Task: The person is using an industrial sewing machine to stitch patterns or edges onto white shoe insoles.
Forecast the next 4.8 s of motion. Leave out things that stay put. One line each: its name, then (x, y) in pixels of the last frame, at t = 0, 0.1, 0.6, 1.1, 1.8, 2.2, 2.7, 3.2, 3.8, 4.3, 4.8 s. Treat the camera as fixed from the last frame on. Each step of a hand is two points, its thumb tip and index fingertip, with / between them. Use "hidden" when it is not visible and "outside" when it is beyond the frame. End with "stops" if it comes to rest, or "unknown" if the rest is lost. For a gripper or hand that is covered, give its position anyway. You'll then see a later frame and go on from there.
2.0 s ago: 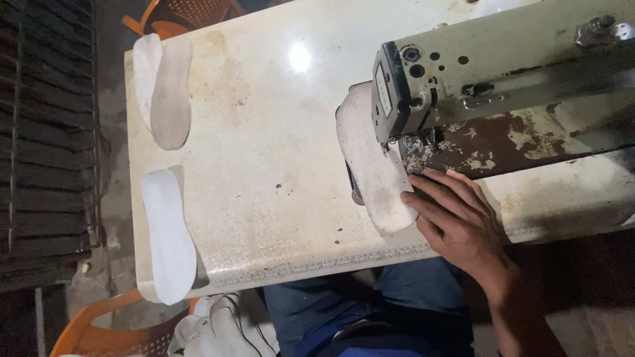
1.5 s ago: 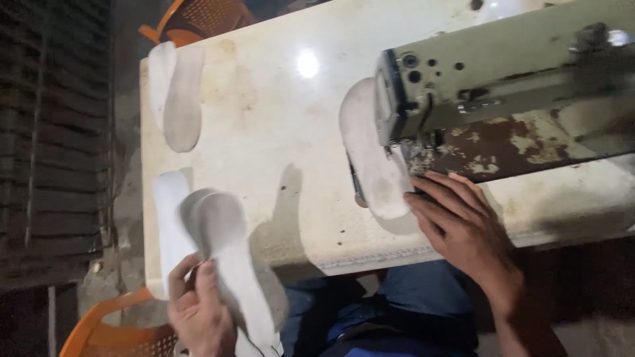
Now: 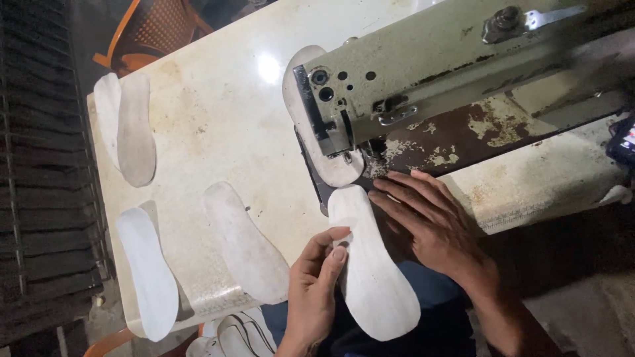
stained off-white insole: (316, 121) (316, 119) (316, 114) (315, 111) (315, 104) stops
white ribbed insole: (369, 263) (373, 263) (375, 254) (374, 245) (374, 239) (373, 236) (372, 235) (374, 230) (371, 229) (369, 226) (368, 222)
left hand: (340, 249)/(348, 233) (344, 247)/(351, 231) (346, 239)/(351, 221) (347, 232)/(351, 215) (348, 226)/(352, 209) (349, 224)/(350, 206) (350, 224)/(351, 203) (353, 230)/(348, 203) (353, 238)/(354, 219) (352, 238)/(354, 222) (350, 259)/(351, 238)
right hand: (403, 210)/(371, 194) (408, 208)/(372, 194) (404, 208)/(373, 195) (410, 208)/(373, 195) (401, 210)/(372, 199) (398, 212)/(371, 202) (391, 219)/(370, 205) (389, 219)/(371, 206) (395, 216)/(369, 207) (398, 216)/(370, 205) (400, 216)/(368, 211)

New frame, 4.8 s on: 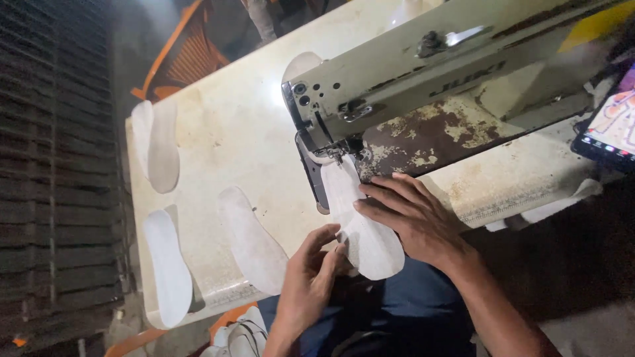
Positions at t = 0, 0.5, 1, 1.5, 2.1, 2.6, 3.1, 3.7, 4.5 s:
stained off-white insole: (307, 109) (307, 109) (308, 102) (163, 106) (173, 139) stops
white ribbed insole: (358, 217) (364, 217) (361, 213) (354, 203) (342, 180) (335, 165) (335, 160) (326, 146) (319, 134)
pale grey-white insole: (251, 241) (251, 241) (251, 241) (251, 241) (260, 246) (321, 236) (344, 243) (360, 249) (361, 238)
left hand: (339, 246)/(342, 230) (300, 139)/(287, 129) (301, 111)/(293, 115) (158, 124)/(147, 118) (254, 256)/(240, 232) (343, 286)/(312, 228) (330, 256)/(337, 228) (342, 252)/(354, 223) (344, 246)/(349, 211)
right hand: (387, 211)/(357, 207) (370, 221)/(346, 208) (378, 222)/(348, 204) (377, 225)/(349, 208) (372, 214)/(351, 199) (369, 202)/(353, 189) (369, 191)/(353, 181) (367, 191)/(355, 175) (373, 189)/(354, 181)

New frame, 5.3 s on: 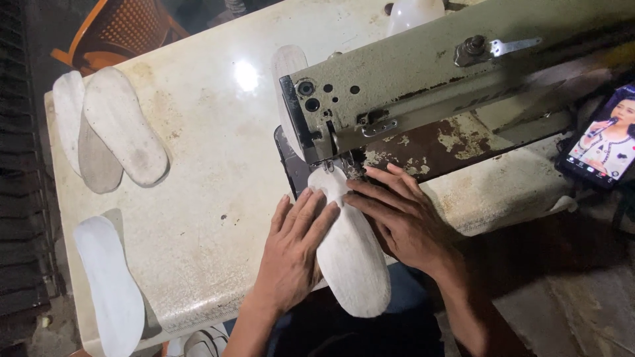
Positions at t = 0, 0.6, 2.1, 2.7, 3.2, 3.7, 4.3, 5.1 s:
pale grey-white insole: (348, 241) (351, 225) (327, 197) (322, 186) (320, 178) (319, 173) (319, 166) (313, 148)
white insole with size mark: hidden hidden hidden hidden hidden (219, 315) (344, 297) (357, 277)
left hand: (319, 244)/(335, 204) (281, 148)/(279, 133) unknown
right hand: (363, 214)/(345, 198) (364, 217)/(343, 202) (374, 226)/(341, 211) (368, 222)/(336, 213) (361, 218)/(338, 209) (357, 217)/(342, 203) (363, 205)/(352, 194) (372, 204)/(352, 189)

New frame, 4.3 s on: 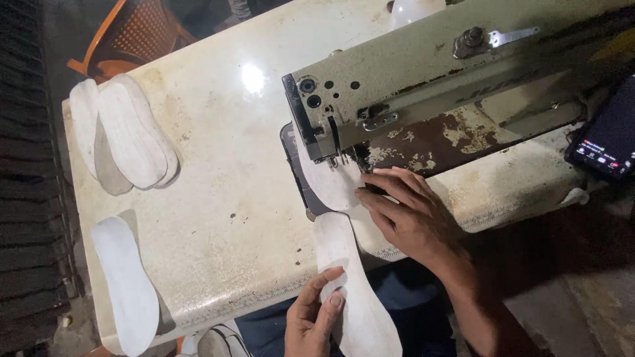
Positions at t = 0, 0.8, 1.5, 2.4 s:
pale grey-white insole: (324, 164) (318, 147) (314, 138) (128, 132)
white insole with size mark: (352, 293) (364, 272) (366, 253) (357, 230)
left hand: (340, 293)/(341, 274) (345, 264)/(347, 243) (370, 302)/(375, 289) (285, 204)/(288, 193)
right hand: (369, 201)/(358, 191) (378, 199)/(357, 185) (367, 206)/(356, 196) (377, 213)/(350, 205)

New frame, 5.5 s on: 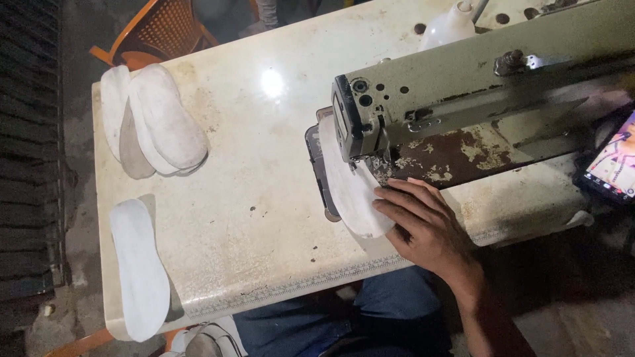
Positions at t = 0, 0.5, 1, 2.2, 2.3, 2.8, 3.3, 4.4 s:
white insole with size mark: (351, 180) (346, 174) (346, 166) (342, 151) (342, 148) (338, 137) (335, 124) (319, 81)
brown-stained insole: hidden hidden (176, 274) (372, 277) (374, 274) (379, 259) (378, 240) (371, 226)
right hand: (387, 217)/(370, 206) (383, 213)/(369, 206) (382, 214)/(375, 197) (391, 203)/(387, 191) (394, 204)/(387, 193) (400, 216)/(382, 196) (390, 212)/(375, 201) (403, 220)/(373, 207)

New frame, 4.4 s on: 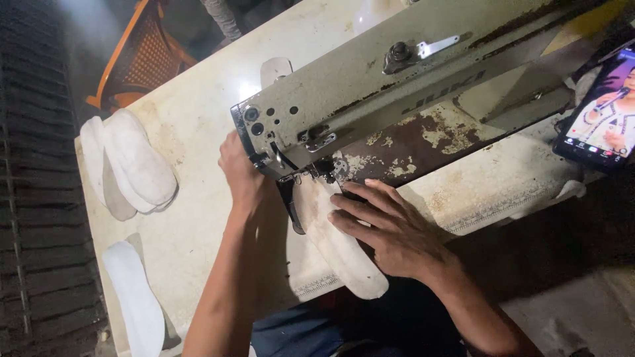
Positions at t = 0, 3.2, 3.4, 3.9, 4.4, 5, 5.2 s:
white insole with size mark: (279, 89) (135, 157) stops
brown-stained insole: (335, 236) (304, 196) (302, 188) (306, 184) (306, 181) (303, 172) (303, 170)
clean white insole: hidden hidden (310, 291) (343, 297) (348, 288) (357, 275) (359, 274)
right hand: (370, 224)/(333, 217) (346, 230)/(325, 218) (349, 231)/(334, 214) (350, 222)/(337, 212) (360, 218)/(338, 207) (365, 219)/(334, 218) (358, 223)/(334, 221)

